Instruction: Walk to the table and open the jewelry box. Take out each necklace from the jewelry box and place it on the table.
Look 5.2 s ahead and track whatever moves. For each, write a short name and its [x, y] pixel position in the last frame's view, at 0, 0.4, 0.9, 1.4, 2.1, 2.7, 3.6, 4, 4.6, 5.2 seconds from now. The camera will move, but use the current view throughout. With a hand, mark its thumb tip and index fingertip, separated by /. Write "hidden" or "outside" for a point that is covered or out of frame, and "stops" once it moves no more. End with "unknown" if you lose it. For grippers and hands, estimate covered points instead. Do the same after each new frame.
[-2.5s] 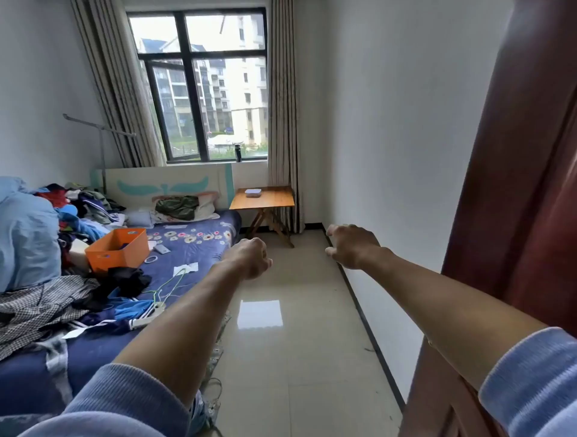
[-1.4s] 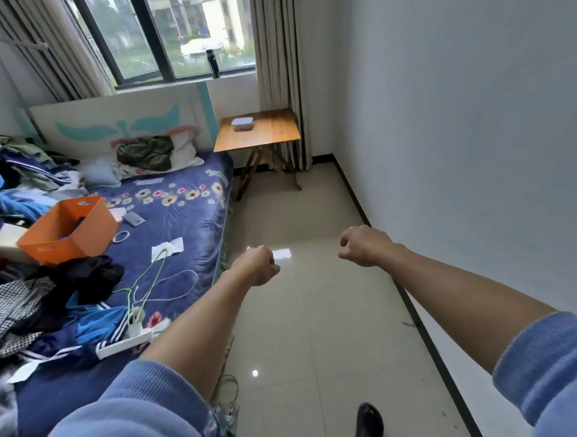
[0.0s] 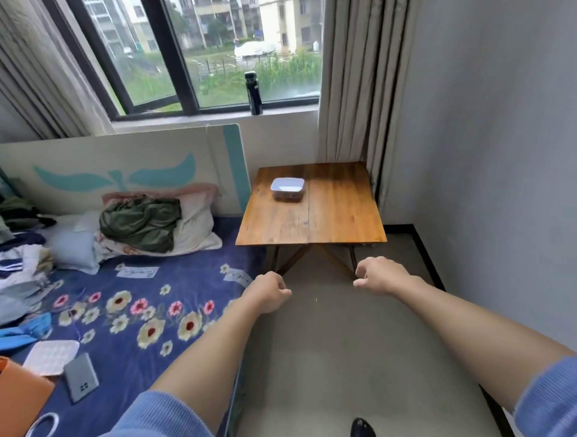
clear plastic jewelry box with white lid: [288, 188] [288, 188] [288, 188] [288, 188] [284, 123] [291, 144] [291, 142] stops
silver necklace with round pendant: hidden hidden hidden hidden hidden [289, 150] [289, 150] [291, 149] [293, 148] [301, 147]
left hand: [291, 291]/[286, 297] [270, 206]/[269, 211] [279, 155]/[276, 160] [264, 126]/[264, 129] [272, 123]/[273, 124] [276, 144]/[275, 148] [278, 144]/[278, 149] [278, 144]/[279, 148] [287, 143]/[289, 144] [288, 136]/[288, 141]
right hand: [356, 283]/[357, 280] [319, 198]/[325, 198] [312, 149]/[316, 151] [291, 121]/[293, 122] [293, 123]/[294, 122] [301, 131]/[303, 133] [292, 145]/[292, 146] [292, 143]/[292, 143] [294, 139]/[293, 138] [309, 141]/[308, 141]

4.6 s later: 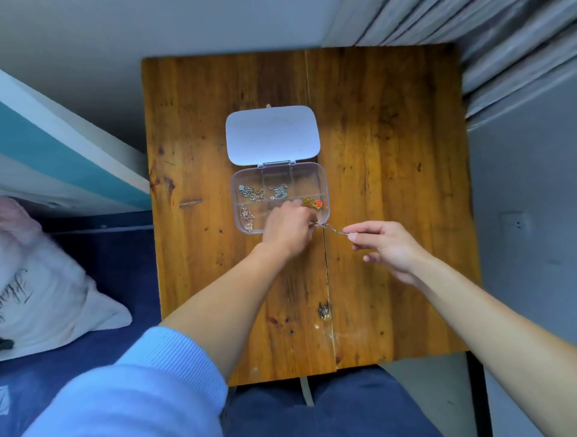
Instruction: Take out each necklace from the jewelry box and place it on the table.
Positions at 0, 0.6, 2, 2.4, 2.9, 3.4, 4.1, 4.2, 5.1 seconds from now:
silver necklace with round pendant: [332, 229] [363, 233] [214, 305] [222, 312] stops
thin necklace with white flower pendant: [247, 217] [247, 217] [247, 217] [247, 217] [267, 263] [285, 217] [292, 252] [286, 262] [269, 299]
left hand: [315, 221]/[318, 215] [323, 217]/[324, 233] [228, 232]/[214, 233] [265, 226]/[254, 235] [289, 205]/[283, 215] [277, 169]/[273, 171] [304, 231]/[296, 237] [293, 236]/[282, 241] [278, 227]/[281, 227]
right hand: [348, 237]/[343, 233] [402, 243]/[399, 241] [253, 306]/[256, 314] [271, 263]/[274, 262] [288, 249]/[294, 251] [312, 222]/[314, 222] [335, 255]/[332, 245] [339, 264]/[336, 256] [281, 330]/[282, 330]

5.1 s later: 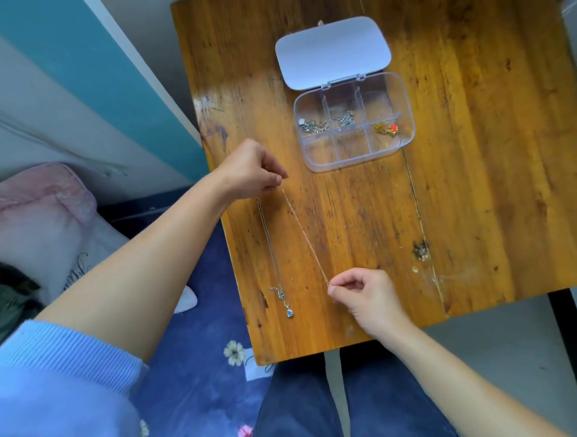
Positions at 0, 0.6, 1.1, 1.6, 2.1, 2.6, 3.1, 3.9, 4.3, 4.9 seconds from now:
thin necklace with white flower pendant: [306, 236] [281, 264] [293, 262] stops
silver necklace with round stone pendant: [313, 126] [313, 126] [313, 126] [304, 137] [296, 148] [307, 156] [338, 159] [385, 155] [326, 213] [317, 250]
left hand: [281, 177]/[283, 178] [267, 200]/[255, 193] [282, 182]/[274, 191] [297, 184]/[293, 189] [280, 152]/[278, 170] [290, 153]/[294, 136] [307, 155]/[327, 138] [319, 129]/[321, 136] [286, 174]/[283, 176] [302, 197]/[291, 194]
right hand: [328, 289]/[329, 288] [289, 311]/[301, 310] [340, 193]/[339, 193] [296, 158]/[300, 151] [298, 128]/[298, 128] [337, 160]/[337, 156] [371, 141]/[369, 138] [444, 174]/[446, 171] [371, 256]/[373, 261] [335, 296]/[342, 296]

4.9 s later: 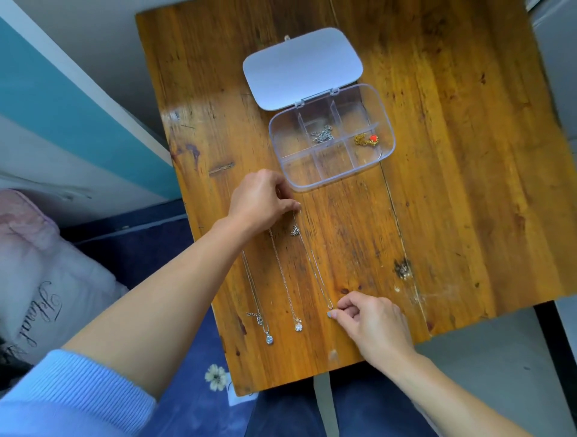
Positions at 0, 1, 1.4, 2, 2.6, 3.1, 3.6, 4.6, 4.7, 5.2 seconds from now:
silver necklace with round stone pendant: [313, 260] [327, 275] stops
gold necklace with red pendant: [366, 140] [381, 155] [359, 145] [367, 204] [374, 215] [439, 230] [457, 244] [378, 238] [369, 245] [356, 256]
left hand: [299, 205]/[289, 201] [301, 157]/[295, 165] [283, 153]/[280, 164] [274, 175]/[272, 174] [355, 206]/[352, 197] [397, 205]/[396, 207] [413, 243]/[416, 219] [327, 211]/[331, 217] [325, 207]/[326, 209] [332, 198]/[326, 197]
right hand: [331, 309]/[337, 309] [405, 150]/[400, 156] [365, 140]/[369, 142] [379, 212]/[374, 211] [373, 223]/[381, 218] [436, 242]/[442, 238] [479, 259]/[484, 252] [421, 272]/[421, 266] [406, 285]/[408, 279] [363, 312]/[374, 308]

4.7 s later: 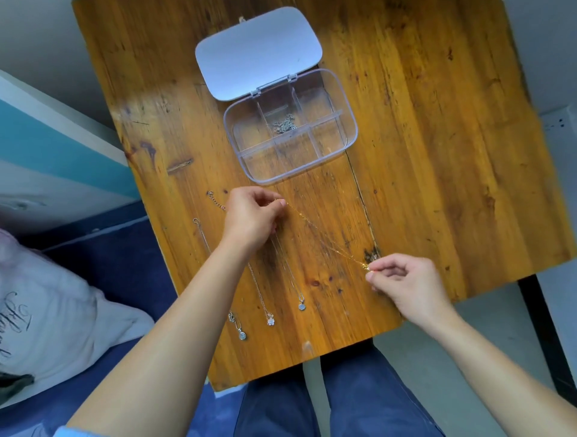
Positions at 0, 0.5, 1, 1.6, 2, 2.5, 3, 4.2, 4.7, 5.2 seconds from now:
gold necklace with red pendant: [325, 240] [317, 249] [303, 256] stops
fine silver chain necklace: [284, 125] [284, 125] [284, 125] [294, 124] [304, 123] [299, 149] [313, 143] [355, 207] [334, 224] [436, 296]
left hand: [282, 200]/[283, 203] [288, 192]/[283, 190] [272, 187]/[270, 192] [280, 169]/[276, 178] [245, 179]/[237, 182] [264, 149]/[272, 133] [289, 148]/[291, 147] [315, 167]/[318, 166] [290, 164]/[295, 163] [258, 225]/[252, 232]
right hand: [368, 276]/[369, 271] [325, 306]/[336, 301] [319, 153]/[316, 152] [316, 135]/[325, 126] [301, 110]/[299, 97] [302, 142]/[300, 132] [340, 131]/[334, 117] [382, 253]/[380, 251] [359, 260]/[362, 264] [332, 268]/[337, 262]

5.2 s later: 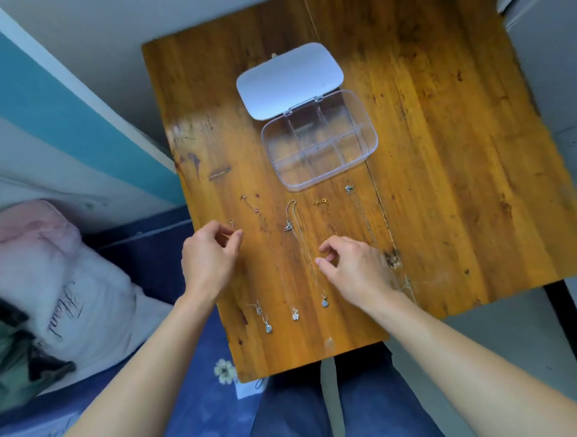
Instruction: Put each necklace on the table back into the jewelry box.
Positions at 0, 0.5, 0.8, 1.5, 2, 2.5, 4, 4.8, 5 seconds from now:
silver necklace with round pendant: [251, 283] [257, 257] [220, 280] [200, 303] [193, 287] [157, 200] [204, 172] stops
silver necklace with round stone pendant: [307, 252] [318, 239] [275, 234] [214, 133] [215, 155] stops
gold necklace with red pendant: [329, 223] [329, 223] [329, 223] [329, 223] [329, 223] [329, 223] [329, 223] [265, 243] [266, 239]
fine silver chain necklace: [365, 223] [365, 223] [365, 223] [365, 223] [365, 223] [365, 223] [276, 204] [257, 88] [261, 91]
left hand: [240, 228]/[235, 236] [255, 248]/[257, 259] [225, 274]/[225, 284] [206, 294]/[205, 305] [207, 284]/[205, 294] [152, 177]/[142, 178] [291, 236]/[284, 241] [293, 240]/[290, 244] [296, 235]/[294, 238]
right hand: [316, 255]/[320, 249] [319, 242]/[323, 249] [289, 233]/[290, 242] [219, 92]/[216, 93] [225, 117]/[226, 124] [266, 133]/[266, 137] [318, 212]/[322, 221] [299, 50]/[299, 53] [293, 66]/[286, 70]

